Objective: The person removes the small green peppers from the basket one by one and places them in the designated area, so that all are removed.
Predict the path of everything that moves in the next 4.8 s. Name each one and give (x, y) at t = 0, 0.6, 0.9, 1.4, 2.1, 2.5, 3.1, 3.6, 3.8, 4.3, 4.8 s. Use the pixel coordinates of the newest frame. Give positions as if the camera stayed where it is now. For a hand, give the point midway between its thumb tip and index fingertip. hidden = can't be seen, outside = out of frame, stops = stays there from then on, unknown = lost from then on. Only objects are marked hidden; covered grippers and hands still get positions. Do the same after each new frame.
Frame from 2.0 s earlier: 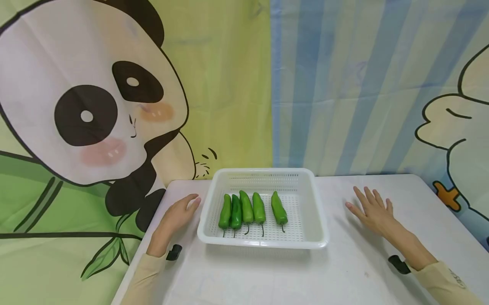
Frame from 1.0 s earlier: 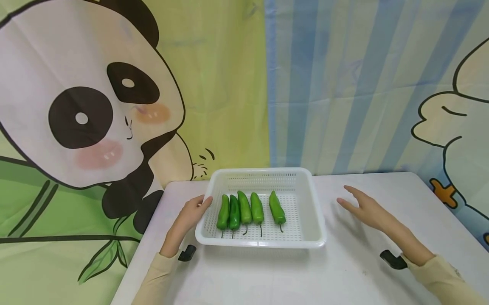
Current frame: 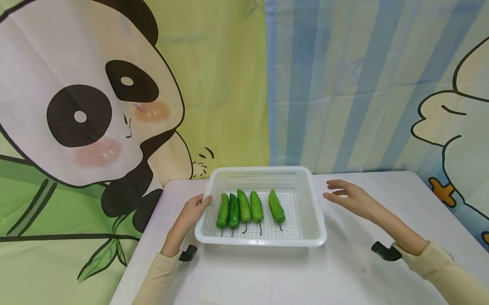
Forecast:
right hand: (325, 190) (311, 188) (304, 188) (291, 189) (278, 200) (271, 202) (268, 210) (270, 207) (270, 207) (270, 204) (267, 202)

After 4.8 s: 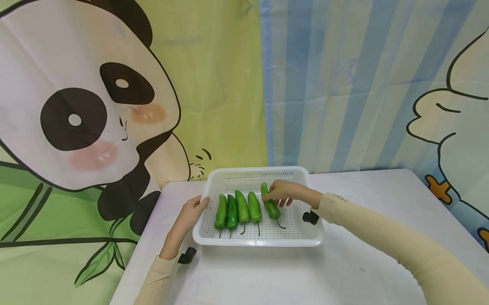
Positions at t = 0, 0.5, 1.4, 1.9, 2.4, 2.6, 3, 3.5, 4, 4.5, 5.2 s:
green pepper: (270, 202) (269, 200) (278, 197) (287, 192) (301, 189) (308, 188) (320, 190) (329, 197) (328, 205) (326, 206) (324, 208)
right hand: (265, 202) (264, 200) (275, 196) (284, 191) (298, 188) (305, 187) (317, 187) (326, 195) (327, 204) (324, 203) (322, 205)

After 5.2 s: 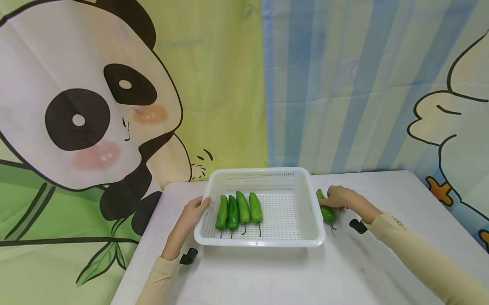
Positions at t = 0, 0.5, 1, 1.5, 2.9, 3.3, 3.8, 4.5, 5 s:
right hand: (323, 206) (324, 205) (327, 202) (325, 200) (282, 198) (269, 197) (259, 204) (252, 205) (253, 205)

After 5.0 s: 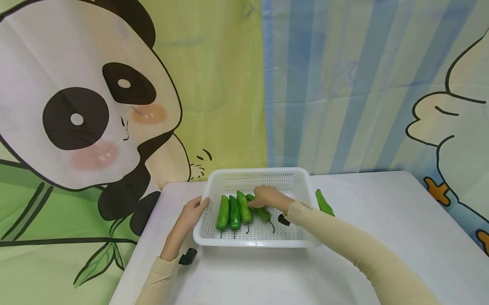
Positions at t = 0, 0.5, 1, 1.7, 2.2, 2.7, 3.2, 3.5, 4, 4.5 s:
green pepper: (260, 209) (261, 208) (264, 204) (268, 204) (271, 201) (280, 198) (293, 191) (302, 189) (317, 188) (329, 190)
right hand: (252, 205) (254, 204) (259, 201) (264, 201) (266, 197) (274, 195) (288, 187) (296, 185) (313, 183) (324, 185)

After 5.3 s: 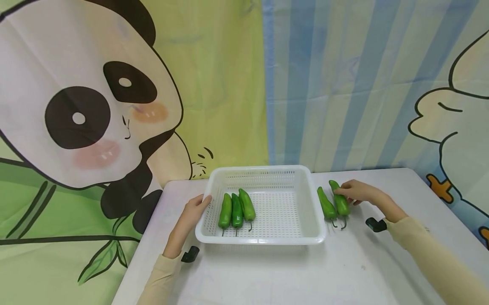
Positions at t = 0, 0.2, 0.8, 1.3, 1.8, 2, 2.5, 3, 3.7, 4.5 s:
right hand: (336, 196) (336, 198) (335, 199) (334, 200) (335, 197) (336, 196) (333, 194) (326, 195) (314, 192) (285, 202)

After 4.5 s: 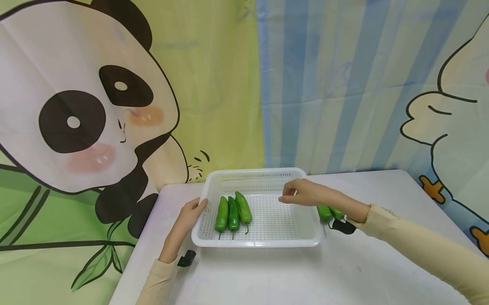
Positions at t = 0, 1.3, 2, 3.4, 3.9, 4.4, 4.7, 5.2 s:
green pepper: (244, 208) (244, 208) (244, 208) (244, 208) (245, 207) (248, 205) (250, 205) (254, 206)
right hand: (282, 204) (254, 202) (245, 204) (242, 209) (242, 208) (246, 205) (248, 206) (250, 206)

